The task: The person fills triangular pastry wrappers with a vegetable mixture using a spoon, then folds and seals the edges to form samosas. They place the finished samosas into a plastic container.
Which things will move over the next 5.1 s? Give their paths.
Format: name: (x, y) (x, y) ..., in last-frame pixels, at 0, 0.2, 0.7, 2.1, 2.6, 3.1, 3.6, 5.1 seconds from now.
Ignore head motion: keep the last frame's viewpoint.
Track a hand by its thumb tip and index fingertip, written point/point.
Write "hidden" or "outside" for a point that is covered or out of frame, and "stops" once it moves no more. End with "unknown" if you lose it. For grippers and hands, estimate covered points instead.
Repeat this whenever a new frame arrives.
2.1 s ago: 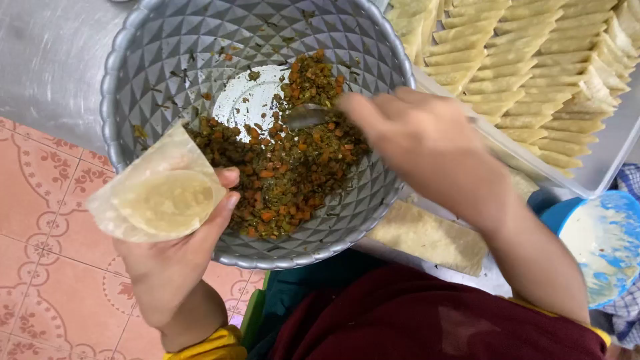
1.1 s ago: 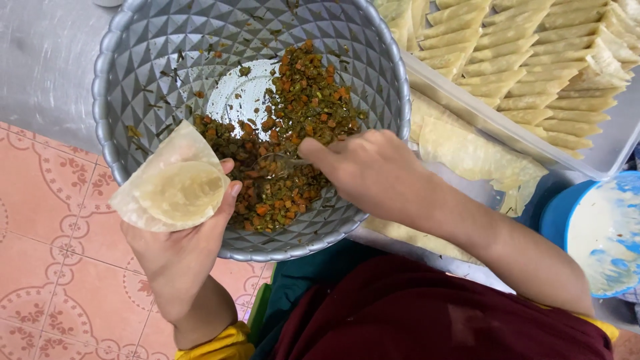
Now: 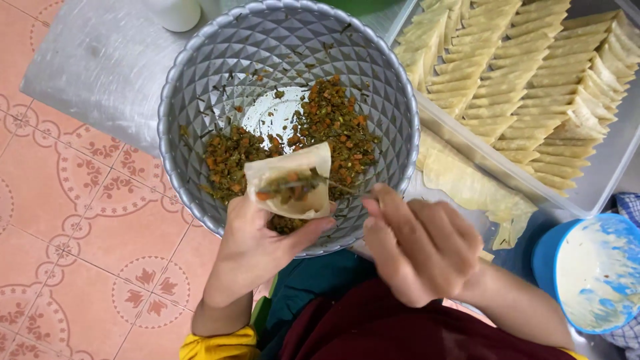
metal spoon: (335, 184) (328, 203) (337, 172) (356, 172) (387, 175) stops
samosa pastry wrapper: (291, 182) (269, 184) (216, 167) (294, 193) (451, 248) (495, 255) (486, 259) (481, 304)
left hand: (332, 222)/(319, 191) (319, 222)/(301, 180) (274, 182)/(258, 167) (314, 221)/(315, 205) (467, 303)/(464, 271) (508, 285)/(505, 271) (484, 281)/(485, 259) (470, 312)/(482, 312)
right hand: (362, 204)/(377, 220) (359, 223)/(366, 224) (391, 174)/(365, 168) (353, 208)/(359, 189) (465, 280)/(456, 241) (471, 277)/(478, 249) (479, 283)/(485, 257) (499, 283)/(498, 253)

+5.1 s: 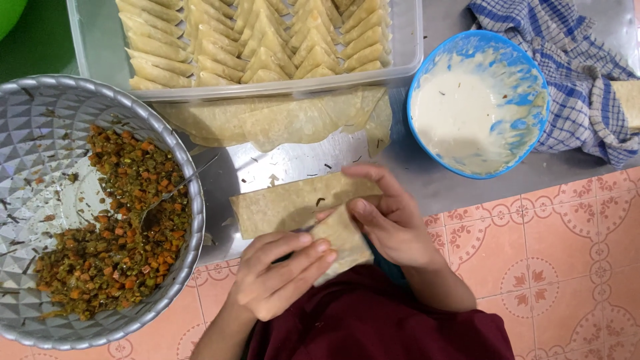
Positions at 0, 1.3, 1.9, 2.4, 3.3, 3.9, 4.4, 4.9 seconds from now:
samosa pastry wrapper: (340, 241) (326, 237) (302, 197) (316, 222) (311, 233) (304, 219) (325, 243) (317, 224)
left hand: (326, 259)/(332, 253) (327, 256)/(335, 229) (320, 216)/(319, 184) (325, 256)/(333, 201) (326, 250)/(319, 203) (309, 232)/(312, 196) (315, 257)/(319, 230) (303, 217)/(309, 216)
right hand: (354, 204)/(345, 173) (343, 249)/(340, 225) (613, 122)/(514, 143) (379, 192)/(324, 201) (342, 275)/(313, 221) (335, 231)/(348, 198) (338, 231)/(342, 196) (329, 240)/(336, 194)

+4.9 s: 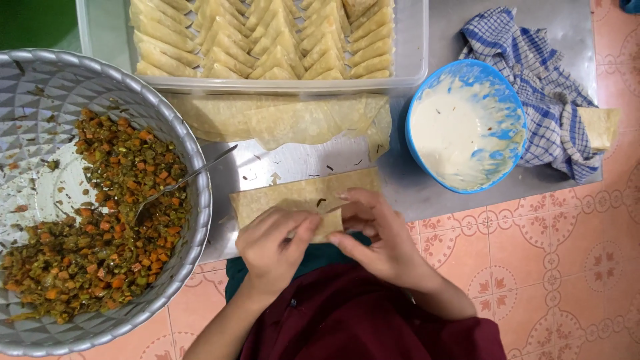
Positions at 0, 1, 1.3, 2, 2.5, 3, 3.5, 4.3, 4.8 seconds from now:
samosa pastry wrapper: (325, 222) (353, 14) (357, 17) stops
samosa pastry wrapper: (303, 196) (303, 196) (303, 196) (309, 198) (352, 213) (247, 283) (318, 283) (350, 138) (326, 230)
left hand: (314, 214)/(317, 214) (319, 211)/(315, 207) (298, 194)/(297, 184) (373, 189)/(371, 192) (326, 246)/(325, 250) outside/(220, 317) outside/(274, 318) (303, 186)/(283, 140) (311, 223)/(299, 206)
right hand: (332, 239)/(341, 194) (362, 9)/(372, 6) (387, 99)/(381, 100) (384, 198)/(394, 180) (321, 212)/(351, 176) (321, 212)/(349, 176) (304, 212)/(287, 182) (346, 156)/(375, 115) (352, 207)/(340, 182)

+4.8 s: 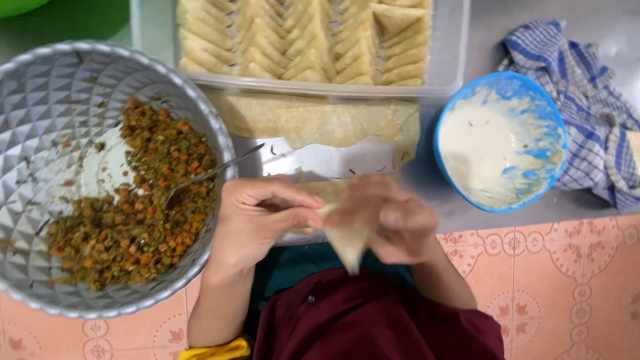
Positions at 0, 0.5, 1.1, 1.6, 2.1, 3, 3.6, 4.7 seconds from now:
metal spoon: (210, 173) (210, 173) (210, 173) (210, 173) (126, 142) (148, 228) (54, 223) (141, 163)
samosa pastry wrapper: (346, 228) (347, 223) (313, 267) (278, 296) (17, 289) (24, 290) (95, 238) (109, 240)
left hand: (331, 220)/(321, 202) (305, 239)/(303, 220) (271, 276)/(287, 275) (263, 331)/(271, 291) (103, 271)/outside (100, 263)/(53, 255) (143, 246)/(95, 210) (128, 273)/(112, 263)
right hand: (373, 209)/(363, 183) (383, 241)/(409, 190) (359, 248)/(359, 235) (204, 230)/(206, 221) (177, 124)/(135, 133) (178, 191)/(164, 214) (103, 202)/(101, 212) (162, 265)/(141, 229)

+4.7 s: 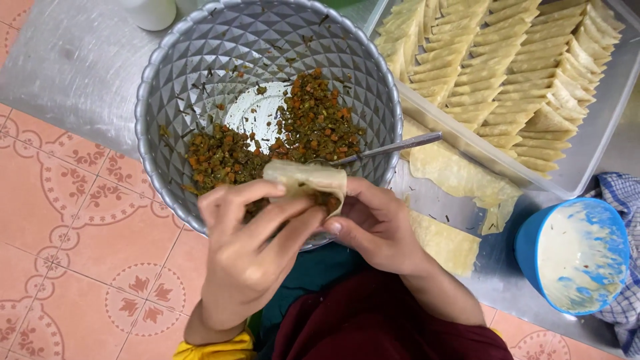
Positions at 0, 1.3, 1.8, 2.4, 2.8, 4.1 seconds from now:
samosa pastry wrapper: (308, 184) (323, 168) (329, 161) (368, 214) (417, 254) (483, 232)
left hand: (324, 220)/(318, 205) (322, 198)/(331, 181) (344, 219)/(324, 190) (290, 258)/(333, 226) (411, 287)/(408, 250) (483, 249)/(483, 222)
right hand: (332, 226)/(321, 186) (348, 186)/(348, 140) (352, 201)/(369, 133) (366, 190)/(380, 141) (452, 273)/(444, 203) (639, 263)/(597, 267)

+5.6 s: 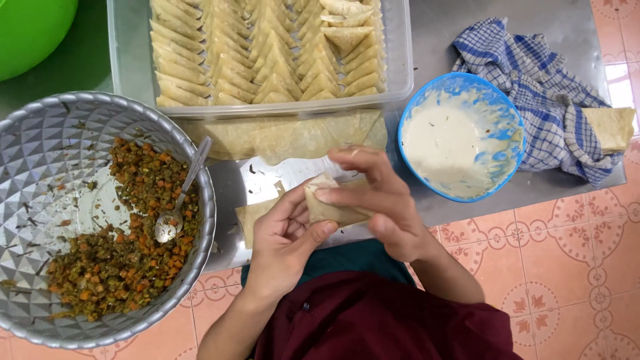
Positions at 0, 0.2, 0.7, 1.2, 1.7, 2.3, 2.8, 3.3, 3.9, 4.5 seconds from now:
samosa pastry wrapper: (330, 202) (317, 196) (314, 198) (334, 253) (324, 211) (344, 39) (343, 52) stops
samosa pastry wrapper: (255, 220) (255, 220) (255, 220) (255, 220) (255, 220) (255, 220) (255, 220) (255, 220) (345, 205) (344, 203)
left hand: (335, 226)/(318, 179) (324, 218)/(308, 175) (319, 215)/(310, 184) (320, 245)/(328, 237) (319, 212)/(315, 197) (295, 207)/(296, 187) (284, 208)/(285, 193) (304, 202)/(303, 190) (345, 204)/(347, 198) (347, 207)/(349, 200)
right hand: (385, 229)/(329, 198) (405, 226)/(359, 217) (327, 213)/(333, 188) (343, 221)/(352, 209) (342, 218)/(355, 194) (366, 31)/(365, 18) (371, 42)/(357, 29) (360, 188)/(361, 169) (369, 209)/(373, 198) (352, 212)/(354, 195)

